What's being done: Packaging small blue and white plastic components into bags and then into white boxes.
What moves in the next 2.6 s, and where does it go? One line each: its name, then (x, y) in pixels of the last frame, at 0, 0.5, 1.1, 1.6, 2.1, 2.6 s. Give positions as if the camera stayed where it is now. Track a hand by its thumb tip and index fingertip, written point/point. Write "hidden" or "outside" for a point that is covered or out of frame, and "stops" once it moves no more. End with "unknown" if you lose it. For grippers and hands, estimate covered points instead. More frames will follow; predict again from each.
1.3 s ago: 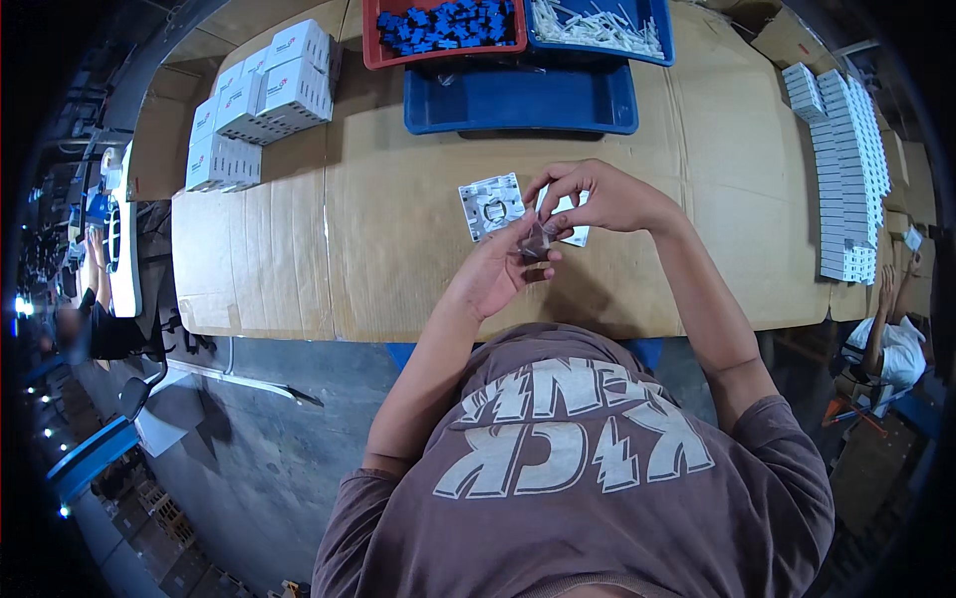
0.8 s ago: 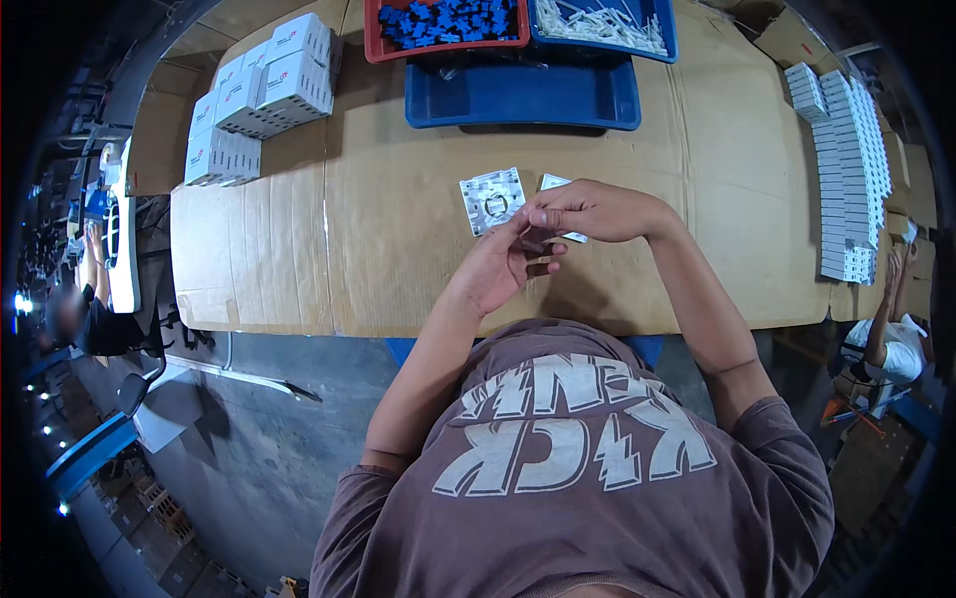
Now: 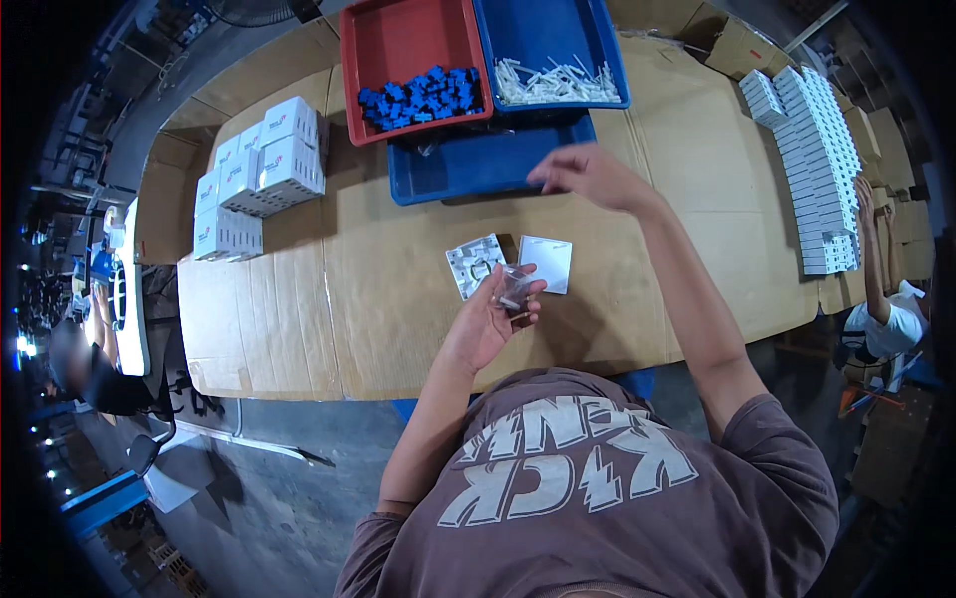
small white plastic pin: hidden (542, 77) (573, 66) (526, 259) (520, 272) hidden
right hand: (545, 177)/(536, 183) (553, 78)/(547, 76) (583, 65)/(573, 56) (535, 256)/(533, 247) (529, 275)/(518, 275) (516, 275)/(505, 280)

